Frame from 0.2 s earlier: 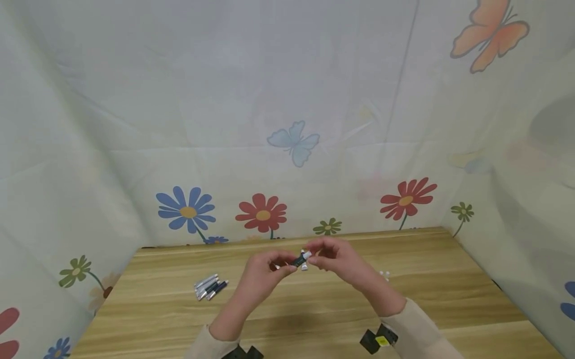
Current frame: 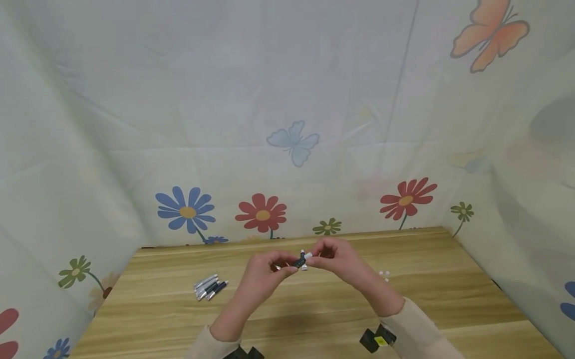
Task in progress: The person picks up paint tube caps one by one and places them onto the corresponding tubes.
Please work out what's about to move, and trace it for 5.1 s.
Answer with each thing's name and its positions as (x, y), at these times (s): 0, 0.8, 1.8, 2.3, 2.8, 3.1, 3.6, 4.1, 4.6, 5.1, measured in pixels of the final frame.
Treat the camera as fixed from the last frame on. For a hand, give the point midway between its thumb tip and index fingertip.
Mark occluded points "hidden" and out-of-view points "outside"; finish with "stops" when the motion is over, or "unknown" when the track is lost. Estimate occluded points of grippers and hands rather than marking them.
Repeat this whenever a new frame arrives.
dark green paint tube: (300, 262) (300, 264) (257, 258) (249, 257) (249, 259) (250, 259) (249, 264) stops
white tube cap: (308, 256) (307, 258) (260, 248) (251, 247) (251, 249) (252, 249) (251, 254) stops
left hand: (293, 262) (294, 265) (253, 259) (246, 258) (246, 258) (246, 259) (246, 264) stops
right hand: (301, 257) (299, 256) (347, 248) (369, 258) (385, 269) (386, 274) (386, 277) stops

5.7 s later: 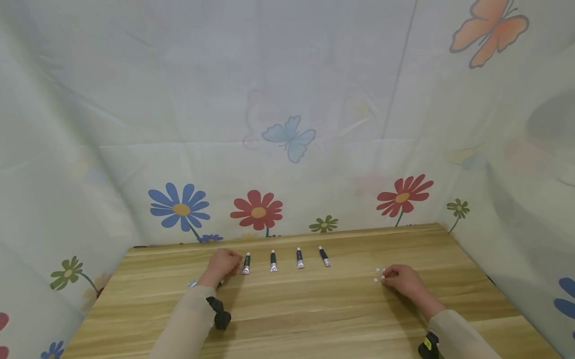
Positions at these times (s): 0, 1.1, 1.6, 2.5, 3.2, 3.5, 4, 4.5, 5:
gray paint tube: (193, 282) (193, 282) (193, 282) (203, 280) (182, 268) (182, 265) (202, 273) (254, 283) (282, 290)
white tube cap: (383, 277) (386, 255) (375, 257) (363, 259) (362, 258) (361, 259) (358, 262) (344, 267) (338, 272)
left hand: (237, 258) (201, 263) (191, 272) (195, 277) (176, 267) (175, 264) (198, 272) (246, 279) (273, 284)
right hand: (375, 276) (377, 253) (366, 257) (354, 257) (353, 257) (352, 257) (349, 260) (336, 265) (329, 269)

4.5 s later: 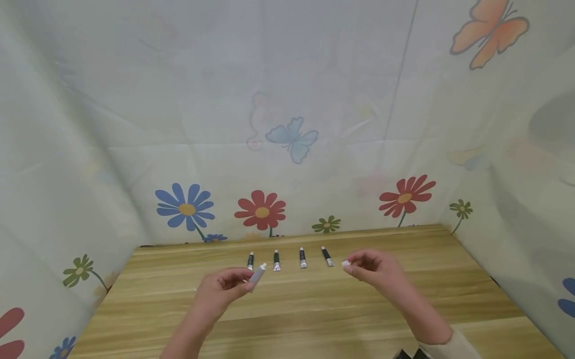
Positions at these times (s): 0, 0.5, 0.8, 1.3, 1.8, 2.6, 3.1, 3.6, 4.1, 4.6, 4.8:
gray paint tube: (257, 275) (284, 281) (293, 282) (302, 285) (306, 290) (309, 288) (309, 284) (306, 281) stops
white tube cap: (346, 264) (339, 269) (330, 272) (317, 278) (316, 283) (319, 280) (317, 273) stops
left hand: (250, 277) (276, 281) (285, 282) (292, 285) (298, 289) (302, 287) (302, 282) stops
right hand: (338, 263) (331, 267) (323, 270) (310, 278) (309, 281) (309, 279) (303, 273) stops

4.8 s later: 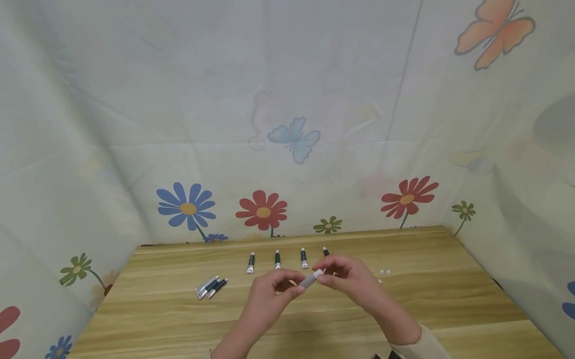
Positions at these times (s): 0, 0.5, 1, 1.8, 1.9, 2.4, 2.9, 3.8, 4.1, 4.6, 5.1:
gray paint tube: (308, 281) (307, 281) (309, 284) (303, 280) (303, 280) (313, 283) (325, 284) (333, 284) stops
white tube cap: (318, 273) (317, 274) (317, 276) (306, 268) (305, 267) (312, 270) (322, 271) (330, 271) stops
left hand: (301, 280) (300, 281) (302, 286) (298, 282) (297, 282) (306, 285) (320, 284) (327, 284) stops
right hand: (309, 271) (311, 272) (308, 274) (334, 266) (338, 266) (356, 273) (370, 279) (386, 276) (387, 273) (386, 271) (383, 270)

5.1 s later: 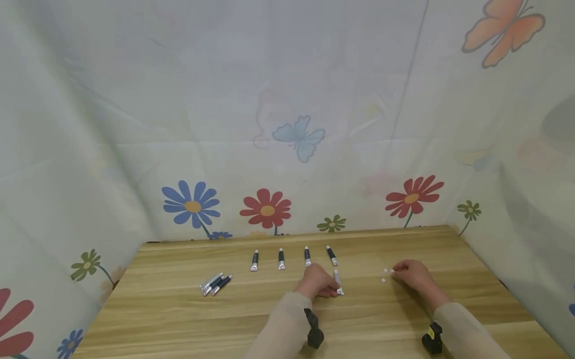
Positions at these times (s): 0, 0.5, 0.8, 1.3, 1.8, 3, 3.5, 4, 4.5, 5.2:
gray paint tube: (211, 281) (211, 281) (211, 281) (211, 281) (211, 281) (211, 281) (212, 279) (206, 274) (204, 257) (229, 249)
white tube cap: (392, 271) (391, 271) (392, 270) (398, 262) (393, 267) (369, 263) (367, 263) (364, 260) (357, 247) (349, 244)
left hand: (331, 284) (331, 285) (331, 285) (315, 275) (266, 275) (205, 277) (205, 278) (198, 275) (197, 258) (224, 250)
right hand: (386, 269) (386, 269) (385, 268) (391, 260) (384, 264) (360, 261) (359, 261) (355, 258) (348, 247) (341, 244)

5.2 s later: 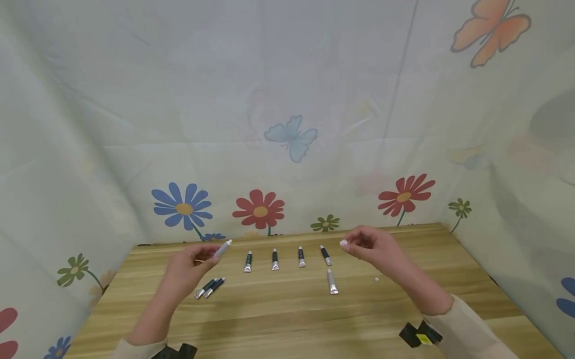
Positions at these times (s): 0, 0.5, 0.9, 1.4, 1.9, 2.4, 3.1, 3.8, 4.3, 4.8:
gray paint tube: (221, 250) (261, 258) (284, 266) (294, 272) (295, 273) (297, 270) (297, 274) (296, 277) (293, 284) (295, 278)
white tube cap: (343, 243) (331, 248) (323, 255) (311, 263) (308, 265) (307, 262) (307, 266) (305, 269) (301, 275) (300, 265)
left hand: (216, 252) (255, 258) (278, 265) (289, 271) (290, 272) (291, 271) (291, 274) (290, 277) (288, 285) (290, 280)
right hand: (335, 243) (324, 248) (316, 254) (304, 263) (300, 263) (299, 264) (300, 263) (298, 270) (293, 271) (301, 262)

